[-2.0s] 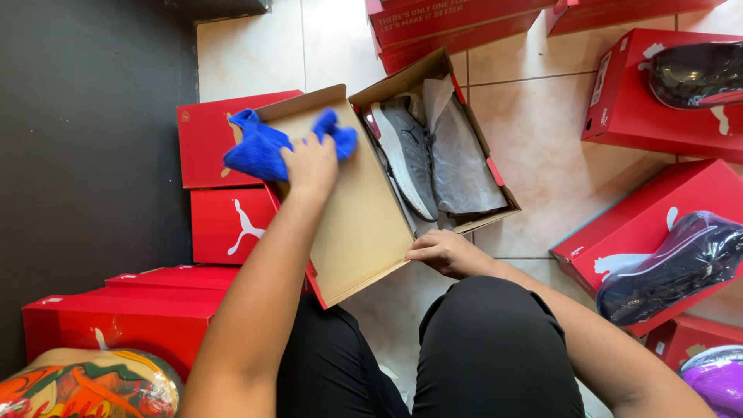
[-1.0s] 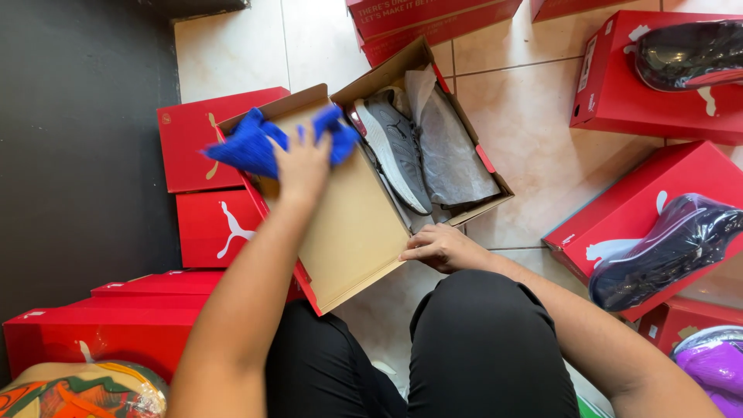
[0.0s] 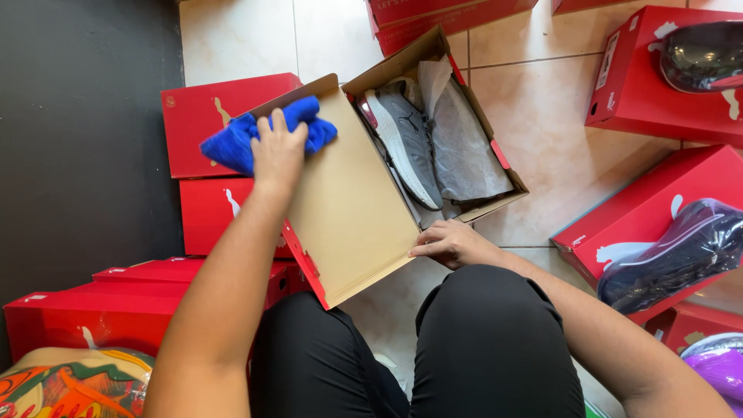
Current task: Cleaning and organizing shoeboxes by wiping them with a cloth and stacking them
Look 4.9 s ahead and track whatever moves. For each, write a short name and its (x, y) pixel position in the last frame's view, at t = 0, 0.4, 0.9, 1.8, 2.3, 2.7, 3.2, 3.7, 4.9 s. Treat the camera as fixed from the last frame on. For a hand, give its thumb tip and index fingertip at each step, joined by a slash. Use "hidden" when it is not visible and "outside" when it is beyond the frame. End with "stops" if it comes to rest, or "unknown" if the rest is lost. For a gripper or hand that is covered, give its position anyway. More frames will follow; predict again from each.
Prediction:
blue cloth: (261, 136) (316, 244) (313, 145) (162, 221) (408, 157) (385, 141) (382, 180) (369, 134) (184, 207)
large red Puma shoebox: (385, 172) (384, 161) (386, 160) (400, 160) (449, 127) (457, 128) (455, 139) (469, 137) (338, 158)
left hand: (300, 134)/(304, 132) (368, 249)/(367, 234) (358, 112)/(360, 111) (103, 243)/(152, 162) (427, 160)/(407, 135) (403, 139)/(377, 99) (396, 164)/(389, 140) (378, 113)/(370, 107) (179, 184)/(198, 177)
right hand: (423, 248)/(411, 253) (424, 248)/(412, 252) (426, 247)/(415, 252) (461, 246)/(448, 240) (480, 236)/(502, 203) (507, 186)/(555, 180) (511, 178)/(526, 170) (539, 146)/(549, 145) (451, 182)/(454, 147)

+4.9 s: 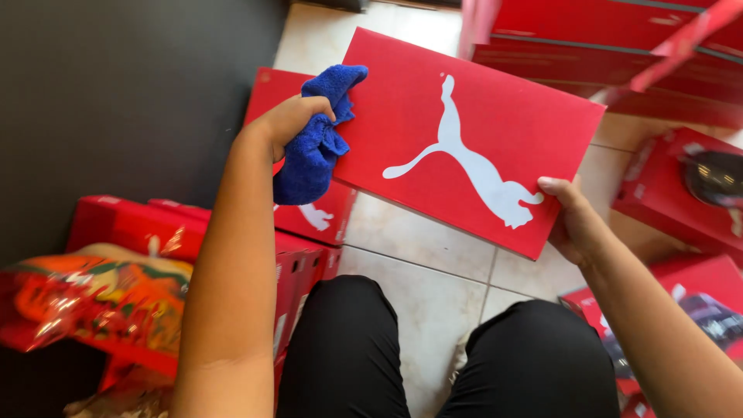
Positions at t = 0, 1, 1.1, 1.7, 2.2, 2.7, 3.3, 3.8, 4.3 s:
blue cloth: (316, 137) (75, 223) (63, 235) (2, 348) (18, 337) (10, 340) outside outside outside
large red Puma shoebox: (464, 142) (388, 154) (387, 159) (354, 168) (337, 172) (322, 166) (301, 165) (268, 189) (242, 216)
orange plastic-wrapped sneaker: (102, 304) (102, 304) (102, 304) (102, 304) (118, 300) (102, 308) (105, 355) (61, 359) (81, 315)
left hand: (329, 115)/(334, 119) (74, 170)/(76, 185) (39, 181)/(46, 196) (33, 354)/outside (54, 326)/outside (53, 320)/outside (15, 391)/outside outside outside
right hand: (550, 187)/(544, 169) (438, 234)/(416, 204) (422, 242)/(402, 201) (370, 257)/(355, 208) (341, 257)/(326, 232) (308, 264)/(295, 219) (294, 278)/(311, 229) (235, 334)/(273, 261) (198, 377)/(249, 302)

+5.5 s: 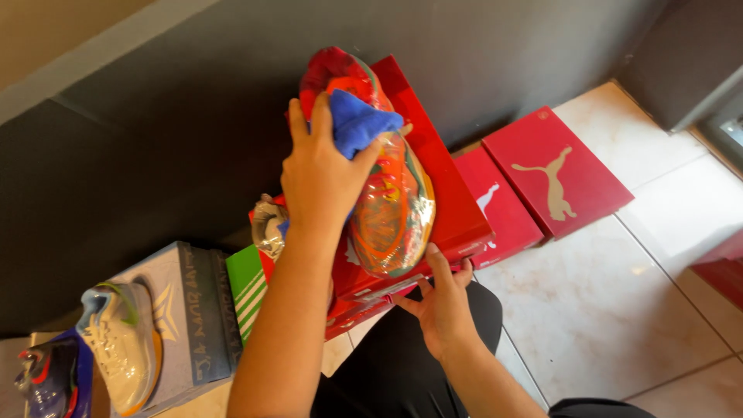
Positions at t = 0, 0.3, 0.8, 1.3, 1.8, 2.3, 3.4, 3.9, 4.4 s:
blue cloth: (358, 123) (336, 151) (327, 213) (712, 324) outside outside outside outside outside
large red Puma shoebox: (406, 186) (369, 213) (448, 162) stops
orange plastic-wrapped sneaker: (374, 168) (324, 190) (299, 191) (299, 191) (299, 191) (299, 191) (299, 191) hidden hidden
left hand: (380, 143)/(324, 96) (357, 160)/(310, 114) (383, 229)/(396, 207) outside/(718, 264) outside outside outside outside outside
right hand: (436, 253)/(457, 248) (425, 266)/(445, 256) (514, 288)/(533, 259) (705, 358)/(679, 324) outside outside outside outside outside

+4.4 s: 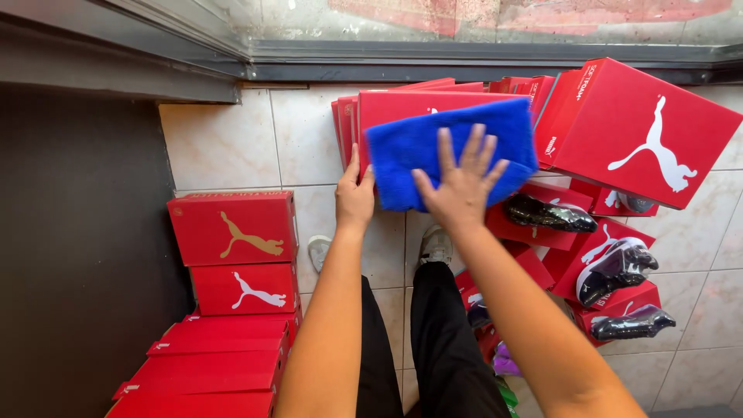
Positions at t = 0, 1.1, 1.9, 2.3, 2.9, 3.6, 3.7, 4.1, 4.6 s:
blue cloth: (450, 151) (458, 156) (472, 165) (442, 143) (418, 113) (432, 128) (420, 125) (435, 125) (430, 120)
red Puma Softfoam shoebox: (435, 142) (433, 144) (429, 169) (420, 178) (418, 183) (430, 200) (435, 197) stops
left hand: (371, 171)/(360, 147) (366, 171)/(357, 144) (397, 165)/(371, 169) (390, 173)/(367, 174) (394, 173)/(367, 175) (408, 179)/(368, 164) (411, 182)/(384, 174) (415, 180)/(379, 166) (406, 182)/(376, 176)
right hand: (416, 172)/(443, 129) (438, 167)/(443, 138) (472, 140)/(470, 145) (448, 122)/(441, 121) (419, 100)/(417, 92) (414, 113)/(424, 113) (390, 124)/(404, 128) (403, 121)/(414, 125) (398, 117)/(403, 112)

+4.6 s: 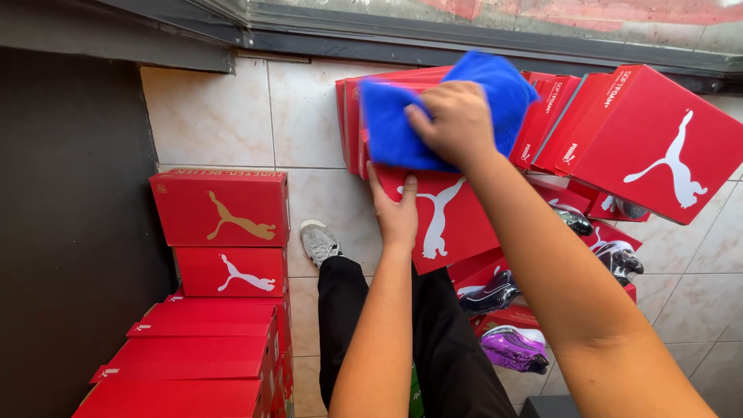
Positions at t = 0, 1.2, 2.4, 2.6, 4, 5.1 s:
blue cloth: (443, 114) (482, 155) (483, 156) (447, 189) (359, 301) (288, 291)
red Puma Softfoam shoebox: (439, 188) (406, 155) (398, 156) (382, 158) (300, 309) (240, 263)
left hand: (411, 178)/(379, 168) (404, 176)/(421, 150) (411, 178)/(357, 136) (405, 184)/(364, 153) (264, 346)/(271, 289) (257, 305)/(247, 310)
right hand: (409, 109)/(414, 103) (494, 164)/(511, 141) (484, 161)/(488, 137) (450, 199)/(458, 171) (354, 302)/(341, 249) (276, 285)/(280, 253)

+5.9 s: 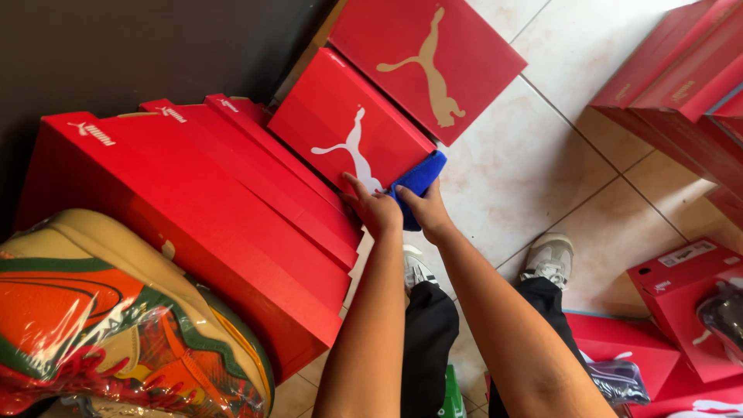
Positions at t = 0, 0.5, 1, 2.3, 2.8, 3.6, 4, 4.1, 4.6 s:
blue cloth: (416, 186) (576, 251) outside outside outside outside outside outside outside
red Puma Softfoam shoebox: (352, 130) (320, 149) stops
red Puma Softfoam shoebox: outside outside outside (729, 147) (727, 125) (733, 136) outside outside (735, 142)
left hand: (375, 192)/(346, 172) (400, 202)/(383, 184) outside outside outside outside outside outside outside
right hand: (397, 188)/(419, 167) (638, 250)/(606, 226) outside outside outside outside outside outside outside

